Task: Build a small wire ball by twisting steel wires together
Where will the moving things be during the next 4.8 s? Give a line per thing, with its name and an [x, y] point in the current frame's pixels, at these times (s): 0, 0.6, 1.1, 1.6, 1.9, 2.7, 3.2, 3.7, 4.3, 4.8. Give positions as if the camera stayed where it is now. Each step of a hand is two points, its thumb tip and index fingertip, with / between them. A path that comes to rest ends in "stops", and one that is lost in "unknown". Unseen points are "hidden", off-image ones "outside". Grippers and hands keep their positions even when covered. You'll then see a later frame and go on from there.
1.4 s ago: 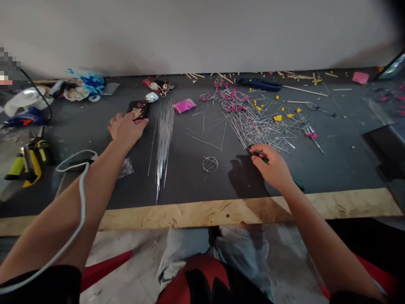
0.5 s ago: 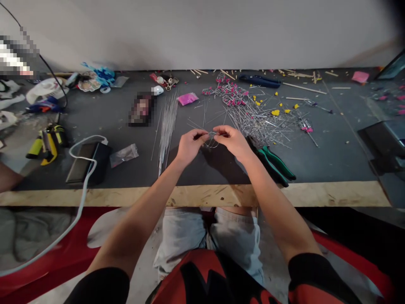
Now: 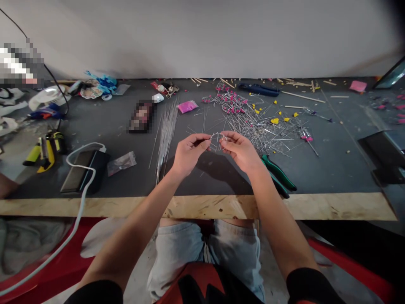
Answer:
small steel wire ball: [216, 142] [211, 139] [208, 147] stops
left hand: [210, 142]/[211, 138] [204, 140]/[206, 139] [202, 147]/[206, 147] [204, 149]/[209, 149] [205, 150]/[208, 154] [205, 148]/[205, 147] [204, 149]/[207, 148] [204, 149]/[207, 147] [205, 150]/[209, 152] [205, 149]/[211, 150]
right hand: [222, 142]/[221, 134] [215, 133]/[213, 133] [212, 142]/[212, 138] [212, 145]/[210, 144] [210, 147]/[209, 146] [211, 144]/[210, 144] stops

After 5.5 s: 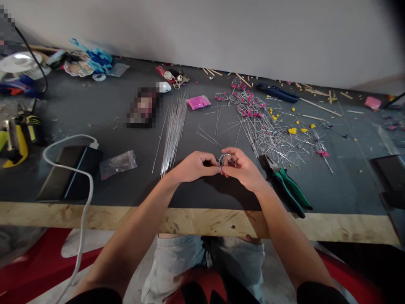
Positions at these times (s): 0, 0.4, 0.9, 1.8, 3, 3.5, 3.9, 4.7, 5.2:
small steel wire ball: [225, 163] [226, 153] [228, 155] [226, 160] [221, 161] [221, 160] [221, 161] [221, 161] [224, 160]
left hand: [220, 169]/[217, 171] [219, 159]/[216, 163] [219, 159]/[220, 159] [218, 160]/[218, 159] [218, 155]/[214, 148] [217, 155]/[218, 152] [217, 157]/[220, 154] [221, 155]/[224, 156] [221, 156]/[223, 155]
right hand: [223, 169]/[223, 151] [224, 160]/[232, 157] [224, 160]/[222, 157] [227, 156]/[224, 153] [224, 157]/[222, 156] [224, 158]/[222, 155] [223, 159]/[221, 156] [223, 160]/[223, 156] [225, 159]/[224, 158]

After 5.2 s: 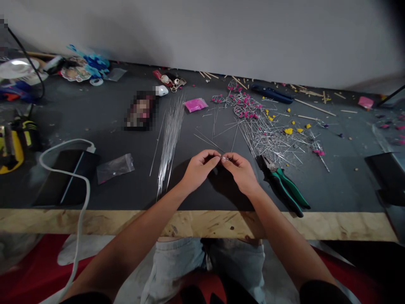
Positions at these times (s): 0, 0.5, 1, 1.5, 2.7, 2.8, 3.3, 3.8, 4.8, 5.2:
small steel wire ball: [221, 161] [221, 162] [221, 159] [216, 163] [219, 161] [220, 161] [222, 163] [224, 169] [219, 164] [219, 165]
right hand: [222, 160]/[221, 159] [223, 159]/[222, 159] [228, 155]/[225, 155] [221, 161]/[221, 159] [226, 158]/[224, 156] [226, 158]/[224, 155] [226, 163]/[224, 159] [228, 174]/[227, 166] [219, 171]/[220, 163] [217, 171]/[219, 163]

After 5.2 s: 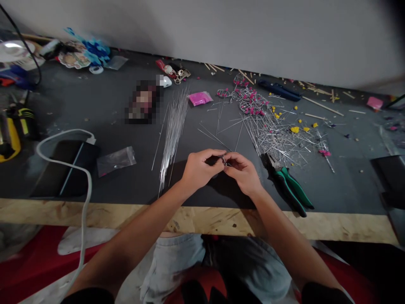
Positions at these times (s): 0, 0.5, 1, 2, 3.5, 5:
small steel wire ball: [225, 162] [227, 164] [233, 162] [233, 161] [229, 166] [226, 159]
left hand: [221, 160]/[226, 154] [220, 160]/[224, 159] [228, 160]/[228, 159] [229, 162]/[225, 163] [229, 163]/[228, 160] [225, 158]/[227, 156]
right hand: [223, 168]/[224, 160] [229, 161]/[227, 158] [231, 157]/[229, 156] [234, 159]/[229, 154] [233, 158]/[231, 164] [229, 157]/[226, 154]

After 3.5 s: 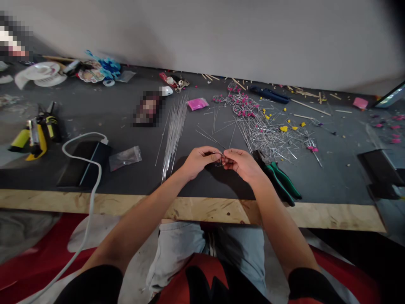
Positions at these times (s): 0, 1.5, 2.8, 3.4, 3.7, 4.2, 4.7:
left hand: [221, 156]/[221, 154] [218, 153]/[220, 152] [219, 152]/[218, 153] [218, 151]/[219, 151] [219, 153]/[221, 151] [216, 150]/[216, 148] [217, 150]/[215, 153]
right hand: [224, 152]/[223, 158] [221, 152]/[219, 151] [219, 156]/[218, 153] [221, 148]/[219, 151] [224, 148]/[224, 150] stops

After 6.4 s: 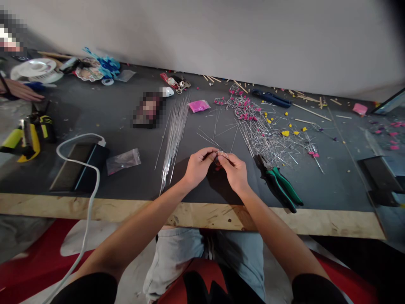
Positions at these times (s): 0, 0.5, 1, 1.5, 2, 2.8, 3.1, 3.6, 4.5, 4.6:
left hand: [216, 153]/[219, 152] [219, 154]/[221, 154] [219, 154]/[223, 154] [218, 154]/[218, 155] [219, 154]/[220, 156] [218, 157]/[217, 156] [216, 159]/[216, 159] stops
right hand: [220, 157]/[217, 155] [220, 158]/[224, 159] [221, 158]/[225, 159] [220, 159]/[224, 160] [220, 159]/[224, 161] [219, 160]/[221, 161] [218, 161]/[220, 162] [219, 161]/[215, 155] stops

